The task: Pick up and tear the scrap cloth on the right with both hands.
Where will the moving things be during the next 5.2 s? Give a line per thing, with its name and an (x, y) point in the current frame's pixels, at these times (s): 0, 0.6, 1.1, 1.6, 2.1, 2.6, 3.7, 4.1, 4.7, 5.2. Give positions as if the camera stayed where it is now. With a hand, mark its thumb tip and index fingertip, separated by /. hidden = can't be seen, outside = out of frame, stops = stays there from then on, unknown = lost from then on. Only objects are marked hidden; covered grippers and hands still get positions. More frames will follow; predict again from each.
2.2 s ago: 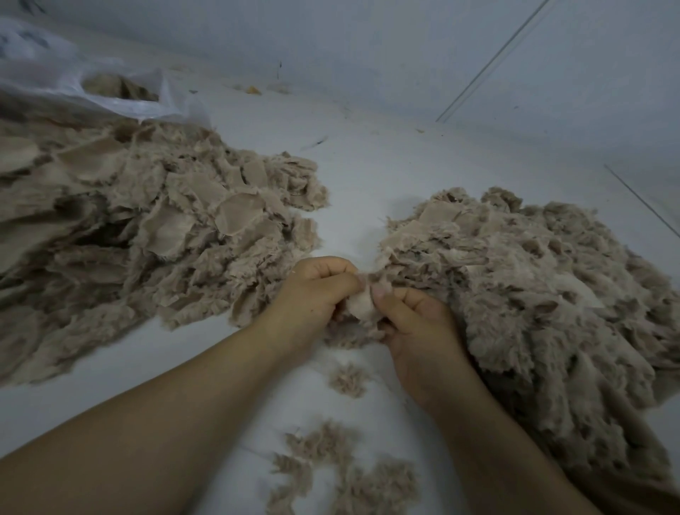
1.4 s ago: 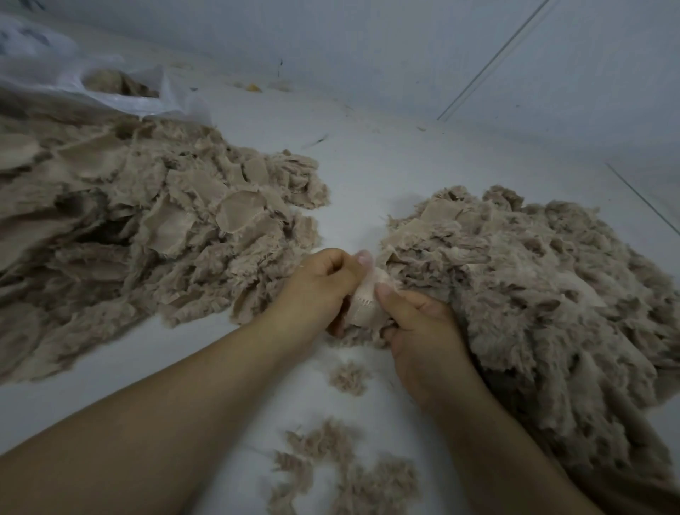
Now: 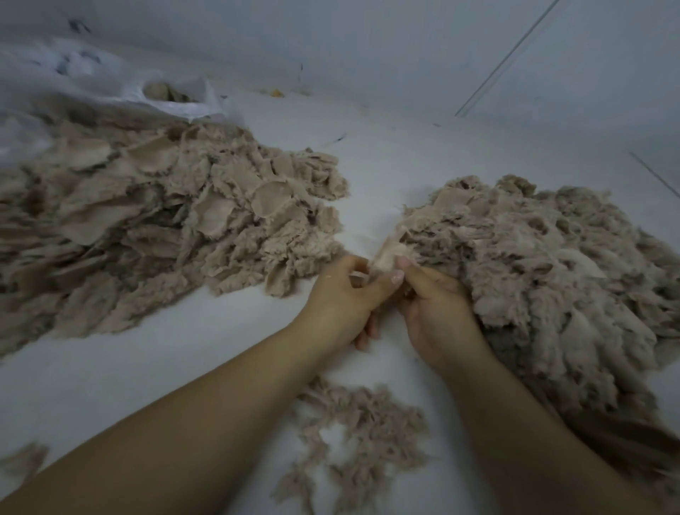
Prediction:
beige furry cloth scrap: (389, 258) (249, 181) stops
beige furry cloth scrap: hidden hidden (413, 265) (381, 274) (397, 265) (399, 279) (385, 262) (391, 257) (287, 222) (287, 222)
left hand: (394, 269)/(377, 282) (388, 270)/(381, 254) (390, 276)/(397, 286) (378, 280)/(367, 292) (388, 251)/(383, 258) (386, 284)/(381, 293) (377, 250)/(368, 242) (369, 252)/(367, 259) (371, 262)/(374, 235) (393, 282)/(394, 247)
right hand: (397, 256)/(378, 280) (429, 251)/(419, 285) (432, 249)/(413, 247) (433, 254)/(422, 242) (425, 254)/(416, 241) (421, 252)/(410, 243) (395, 256)/(383, 270) (405, 253)/(392, 257) (418, 251)/(400, 262) (418, 259)/(403, 250)

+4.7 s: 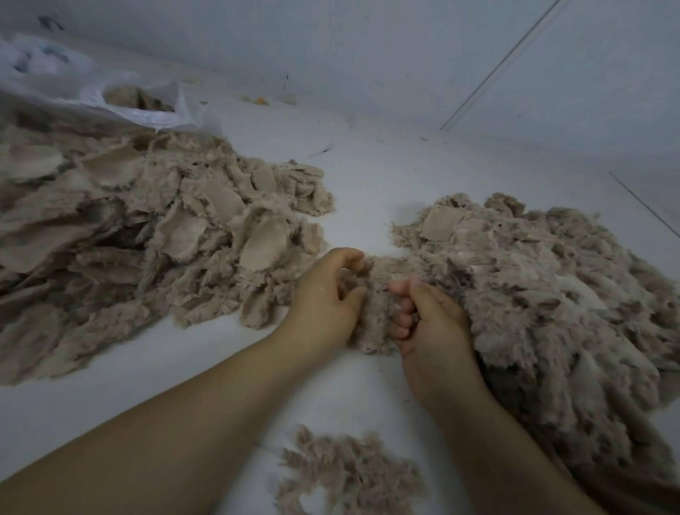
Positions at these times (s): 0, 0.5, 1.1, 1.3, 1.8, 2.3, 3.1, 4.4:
beige furry cloth scrap: (374, 303) (383, 297) (385, 286) (386, 280) (377, 279) (375, 288) (378, 286) (223, 194)
left hand: (359, 287)/(362, 258) (383, 310)/(384, 272) (368, 272)/(378, 286) (375, 287)/(374, 272) (358, 262)/(352, 286) (363, 266)/(368, 291) (388, 297)/(379, 309) (363, 278)/(378, 280)
right hand: (409, 277)/(391, 290) (409, 285)/(393, 275) (398, 290)/(395, 266) (383, 289)/(374, 273) (387, 297)/(385, 276) (385, 282)/(368, 308) (402, 278)/(377, 306) (403, 286)/(389, 277)

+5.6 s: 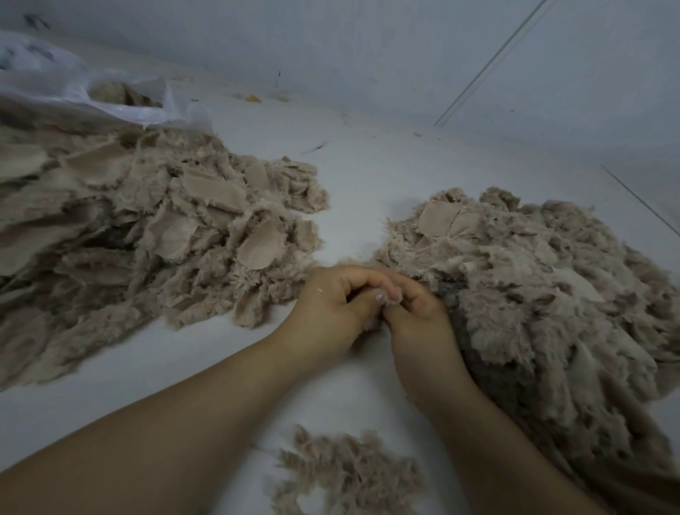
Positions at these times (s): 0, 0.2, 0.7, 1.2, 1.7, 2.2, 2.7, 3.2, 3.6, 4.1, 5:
beige furry cloth scrap: (380, 297) (378, 293) (373, 283) (351, 276) (366, 286) (365, 297) (368, 293) (377, 297) (368, 312) (363, 322) (377, 308)
left hand: (379, 293)/(395, 299) (377, 293)/(369, 284) (362, 263)/(370, 272) (327, 233)/(327, 252) (357, 259)/(357, 270) (368, 270)/(362, 292) (358, 273)/(366, 279) (369, 292)/(367, 295) (351, 289)/(359, 295) (347, 285)/(354, 284) (365, 356)/(348, 363)
right hand: (379, 298)/(368, 280) (380, 303)/(371, 271) (379, 293)/(376, 278) (384, 297)/(372, 293) (380, 315)/(357, 304) (374, 288)/(371, 310) (371, 285)/(359, 303) (383, 284)/(367, 300) (369, 298)/(361, 315) (366, 295)/(359, 315) (393, 276)/(387, 314)

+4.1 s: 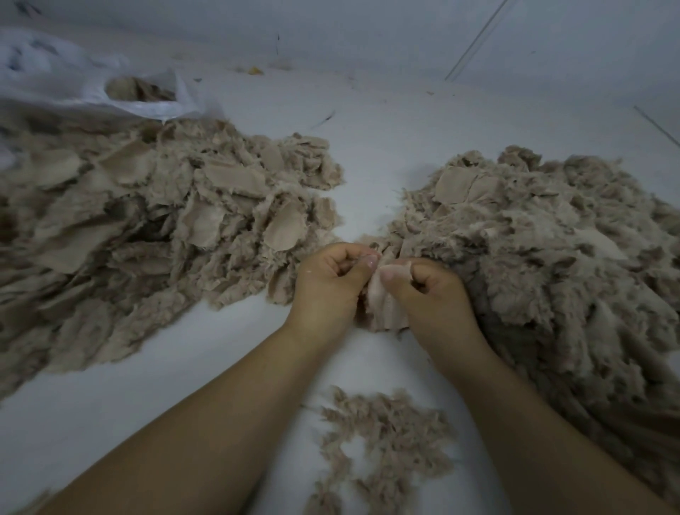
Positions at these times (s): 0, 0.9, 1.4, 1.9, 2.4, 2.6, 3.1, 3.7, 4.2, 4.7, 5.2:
beige furry cloth scrap: (387, 294) (400, 281) (395, 283) (271, 184) (278, 188) stops
beige furry cloth scrap: hidden (366, 260) (366, 260) (380, 282) (382, 276) (383, 274) (393, 278) (366, 282) (363, 269) (366, 277) (367, 281)
left hand: (369, 259)/(376, 259) (390, 324)/(375, 331) (393, 296)/(376, 313) (336, 248)/(329, 227) (381, 275)/(369, 281) (385, 271)/(389, 279) (371, 280)/(371, 296) (359, 268)/(337, 287) (347, 258)/(356, 264) (363, 267)/(369, 274) (353, 253)/(359, 273)
right hand: (388, 268)/(381, 287) (413, 248)/(408, 284) (402, 253)/(406, 296) (418, 245)/(394, 274) (385, 280)/(374, 236) (384, 277)/(368, 257) (421, 280)/(402, 250) (408, 264)/(395, 254) (398, 274)/(396, 285) (379, 268)/(378, 251) (387, 268)/(391, 298)

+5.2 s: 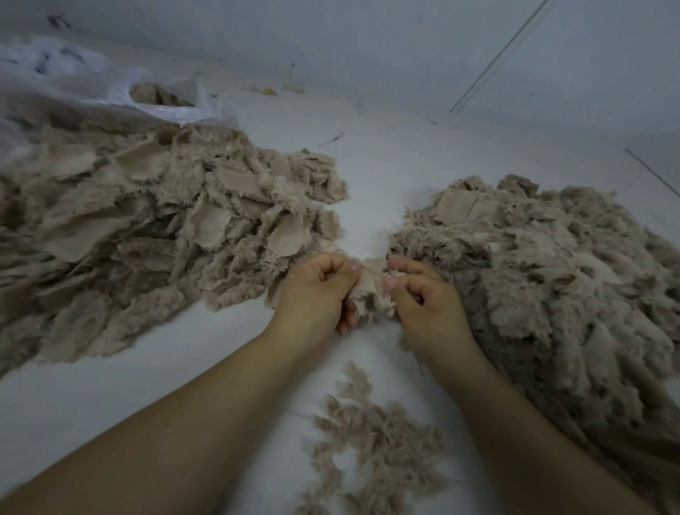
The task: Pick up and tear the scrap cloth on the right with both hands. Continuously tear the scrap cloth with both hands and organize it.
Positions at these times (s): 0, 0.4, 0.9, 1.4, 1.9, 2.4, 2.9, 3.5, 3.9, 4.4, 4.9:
beige furry cloth scrap: (368, 291) (374, 289) (380, 279) (383, 279) (379, 287) (390, 283) (283, 166) (227, 158) stops
left hand: (355, 262)/(360, 282) (367, 256)/(366, 282) (386, 272)/(370, 301) (398, 291)/(373, 319) (375, 291)/(368, 307) (399, 324)/(376, 342) (322, 233)/(320, 213) (373, 283)/(374, 290) (355, 258)/(356, 268) (360, 263)/(365, 270) (360, 262)/(363, 270)
right hand: (387, 280)/(390, 310) (385, 275)/(384, 315) (397, 268)/(385, 307) (400, 264)/(385, 303) (397, 270)/(380, 298) (405, 264)/(391, 296) (405, 264)/(391, 293) (381, 293)/(370, 262) (410, 287)/(397, 283) (382, 287)/(379, 302) (383, 290)/(374, 307)

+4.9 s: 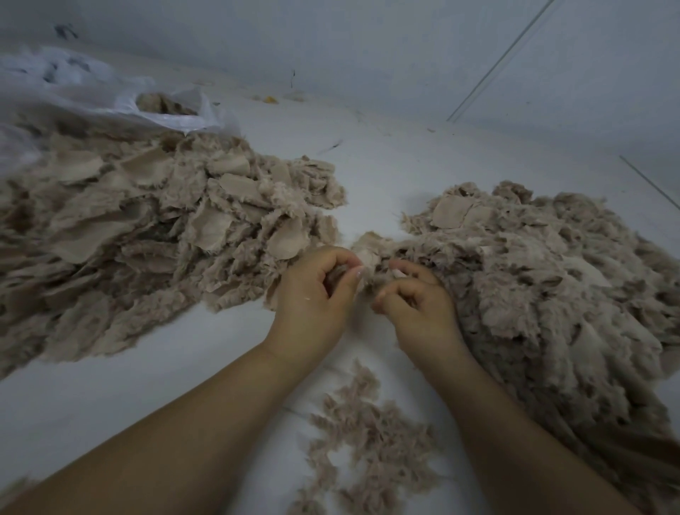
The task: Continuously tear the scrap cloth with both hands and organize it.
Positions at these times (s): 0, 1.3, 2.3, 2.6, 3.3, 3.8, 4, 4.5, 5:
beige furry cloth scrap: (372, 271) (379, 296) (228, 208) stops
beige furry cloth scrap: hidden (366, 250) (372, 257) (376, 282) (364, 291) (378, 286) (377, 292) (367, 290) (372, 305)
left hand: (356, 265)/(359, 273) (366, 285)/(360, 298) (359, 282)/(371, 255) (365, 297)/(376, 293) (345, 265)/(352, 274) (374, 282)/(380, 290) (366, 283)/(362, 274) (361, 278)/(355, 283) (378, 281)/(366, 292)
right hand: (379, 293)/(370, 309) (402, 268)/(376, 269) (382, 285)/(371, 281) (383, 306)/(366, 258) (388, 295)/(376, 254) (382, 276)/(371, 302) (383, 279)/(377, 309) (364, 291)/(360, 301) (382, 283)/(375, 300)

